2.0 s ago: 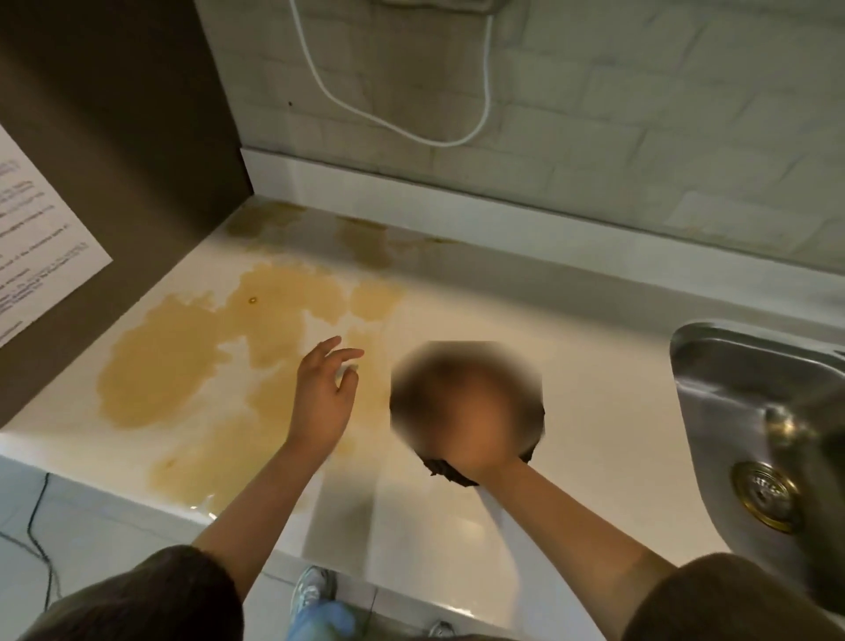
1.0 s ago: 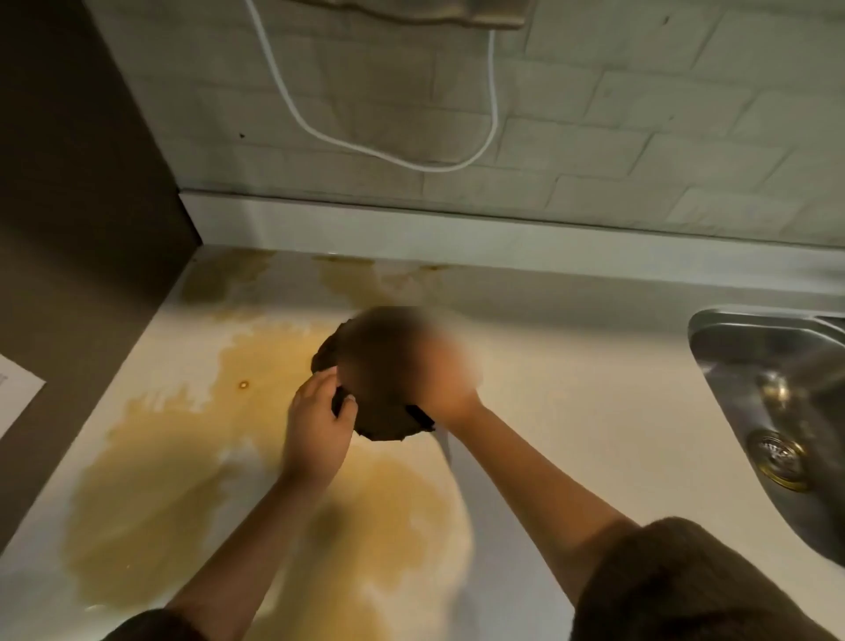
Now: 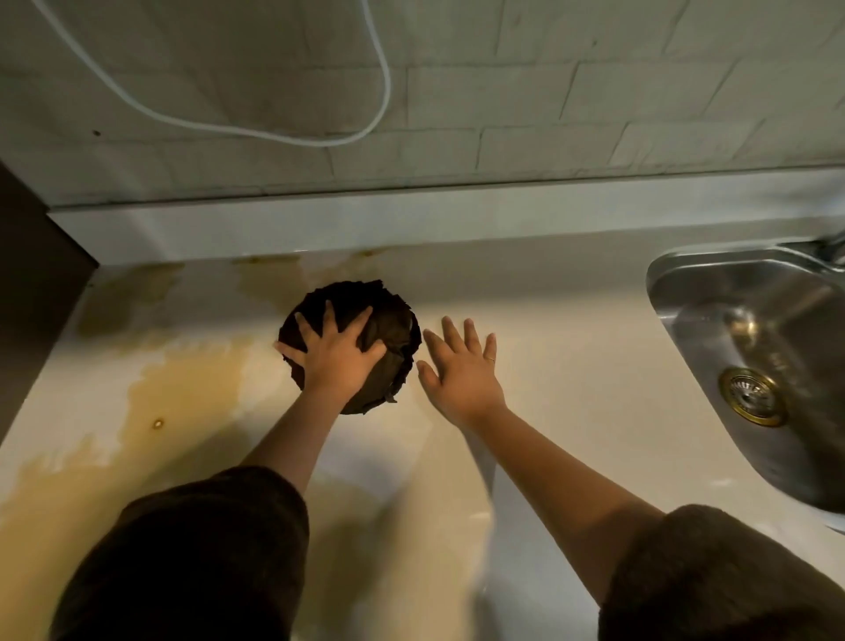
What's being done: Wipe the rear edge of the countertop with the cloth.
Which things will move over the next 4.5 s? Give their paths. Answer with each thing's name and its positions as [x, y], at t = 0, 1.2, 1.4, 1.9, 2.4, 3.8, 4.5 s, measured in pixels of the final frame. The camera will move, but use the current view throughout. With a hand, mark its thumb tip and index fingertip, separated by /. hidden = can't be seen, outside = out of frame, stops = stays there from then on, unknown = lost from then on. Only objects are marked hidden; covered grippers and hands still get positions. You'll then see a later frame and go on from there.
dark brown cloth: [350, 346] [305, 305] [355, 295] [342, 280] [300, 287] [303, 370] [318, 408]
left hand: [383, 338]/[367, 306] [334, 300]/[332, 277] [390, 289]/[386, 266] [383, 267]/[370, 248] [342, 275]/[326, 256] [344, 356]/[333, 331] [360, 392]/[345, 363]

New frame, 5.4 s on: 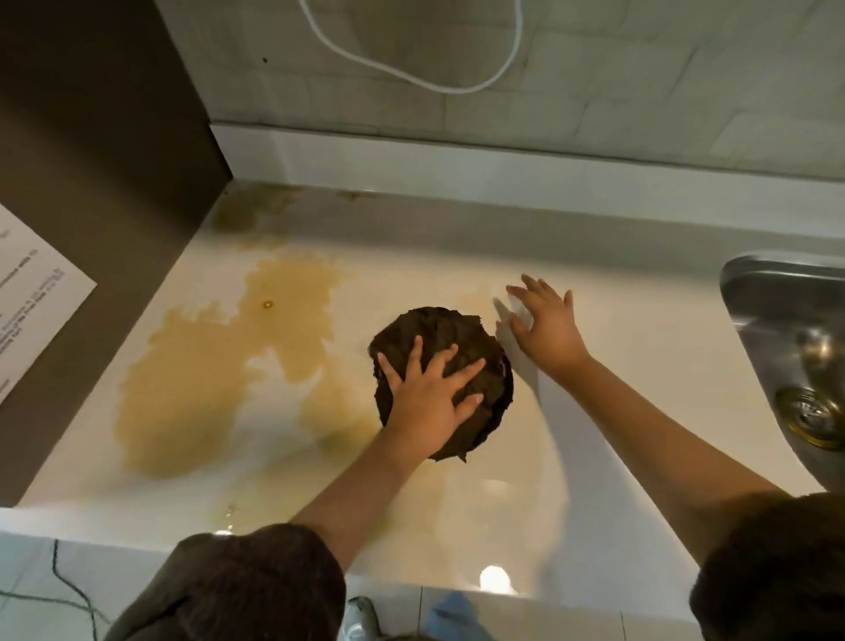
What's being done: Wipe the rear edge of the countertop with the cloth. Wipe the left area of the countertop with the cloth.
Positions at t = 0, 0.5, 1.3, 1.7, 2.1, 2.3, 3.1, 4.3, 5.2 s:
dark brown cloth: [441, 382] [458, 420] [451, 482] [433, 475] [428, 525] [407, 493] [382, 499] [341, 488] [273, 497]
left hand: [480, 390]/[482, 355] [345, 415]/[367, 402] [187, 448]/[215, 429] [183, 450]/[209, 429] [184, 448]/[210, 427] [184, 449]/[209, 428] [182, 448]/[206, 427] [177, 447]/[201, 426] [161, 447]/[192, 424]
right hand: [510, 311]/[510, 287] [397, 416]/[421, 358] [393, 477]/[415, 413] [392, 475]/[392, 418] [382, 530]/[378, 472] [363, 496]/[359, 442] [341, 514]/[327, 462] [304, 510]/[283, 462] [231, 522]/[209, 475]

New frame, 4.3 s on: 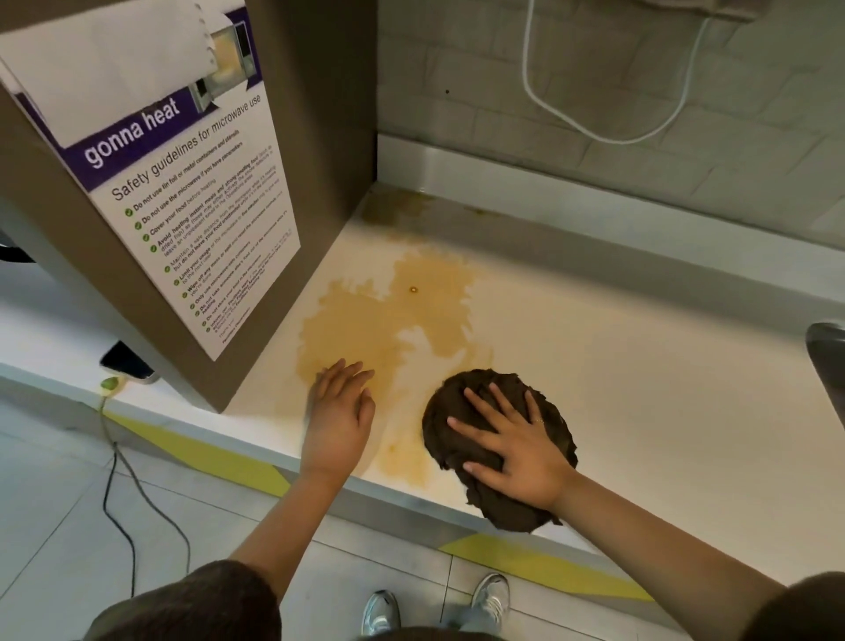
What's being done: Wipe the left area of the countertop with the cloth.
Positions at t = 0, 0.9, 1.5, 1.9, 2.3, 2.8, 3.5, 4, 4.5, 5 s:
dark brown cloth: [499, 447] [439, 445] [463, 427] [513, 454] [479, 409] [520, 411] [507, 426] [445, 355] [477, 365] [439, 357]
right hand: [464, 460]/[448, 418] [402, 459]/[385, 417] [418, 433]/[417, 386] [476, 465]/[463, 419] [434, 405]/[441, 363] [475, 403]/[481, 362] [471, 448]/[456, 398] [404, 363]/[405, 321] [446, 377]/[431, 339] [405, 375]/[391, 335]

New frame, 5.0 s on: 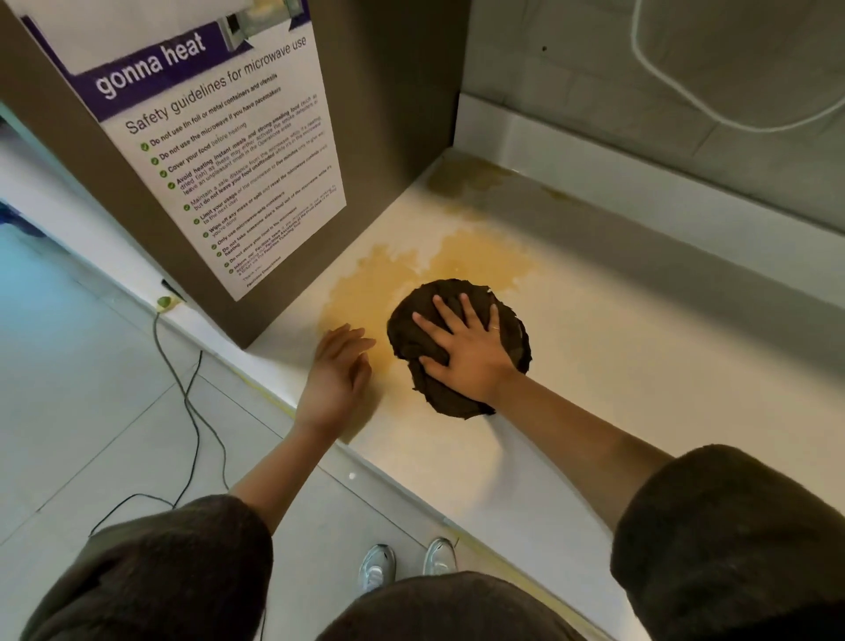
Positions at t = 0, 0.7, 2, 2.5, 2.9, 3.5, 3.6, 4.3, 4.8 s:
dark brown cloth: [459, 346] [445, 436] [362, 344] [365, 338] [368, 305] [394, 273] [394, 284] [424, 304] [419, 293]
left hand: [364, 355]/[371, 347] [307, 334]/[325, 326] [398, 342]/[365, 305] [419, 333]/[371, 303] [417, 316]/[379, 274] [431, 302]/[433, 263] [430, 313]/[434, 274] [480, 314]/[445, 273] [465, 319]/[448, 273]
right hand: [420, 356]/[416, 312] [410, 464]/[390, 412] [486, 353]/[496, 322] [504, 356]/[510, 332] stops

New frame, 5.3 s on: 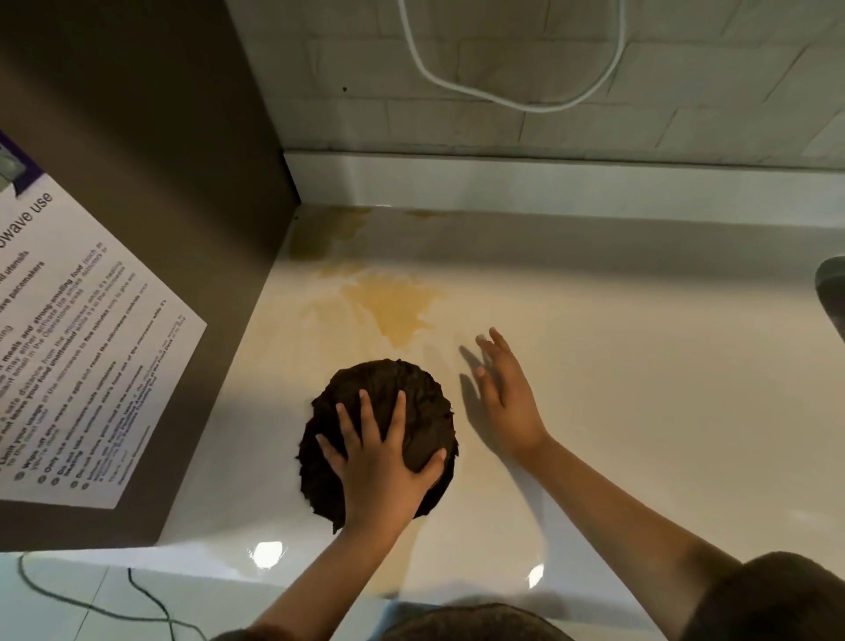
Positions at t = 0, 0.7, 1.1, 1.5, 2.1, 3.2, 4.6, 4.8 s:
dark brown cloth: [378, 443] [386, 344] [387, 345] [424, 327] [387, 299] [353, 352] [368, 313] [386, 329]
left hand: [442, 449]/[398, 398] [378, 325]/[360, 298] [290, 346]/[296, 328] [284, 333]/[294, 320] [277, 332]/[279, 311] [262, 326]/[264, 309] [276, 331]/[278, 318] [273, 329]/[276, 315]
right hand: [478, 364]/[476, 337] [428, 349]/[430, 319] [329, 358]/[359, 306] [382, 332]/[397, 293] [344, 309]/[369, 259] [318, 376]/[306, 336] [329, 320]/[338, 284] [355, 343]/[351, 308]

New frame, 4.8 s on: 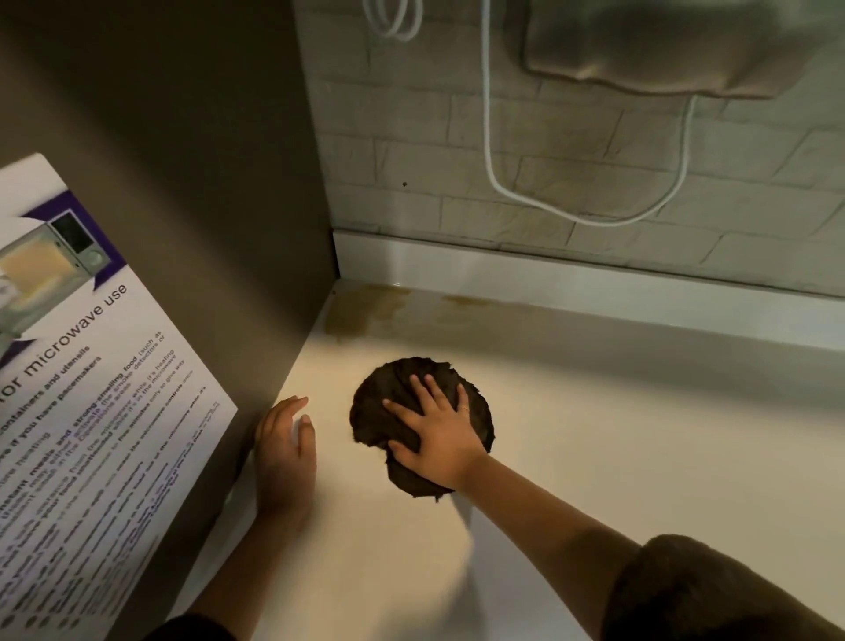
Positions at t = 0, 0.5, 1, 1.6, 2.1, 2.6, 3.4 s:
dark brown cloth: [422, 426] [509, 366] [480, 334] [409, 321] [376, 314] [372, 314] [358, 359]
left hand: [304, 416]/[309, 400] [317, 392]/[322, 381] [316, 393]/[317, 380] [310, 392]/[313, 376] [313, 394]/[312, 380] [311, 394]/[312, 378] [291, 392]/[305, 377]
right hand: [390, 439]/[386, 397] [470, 365]/[498, 324] [441, 344]/[459, 300] [374, 338]/[384, 293] [352, 332]/[346, 293] [326, 316]/[331, 283] [315, 379]/[309, 337]

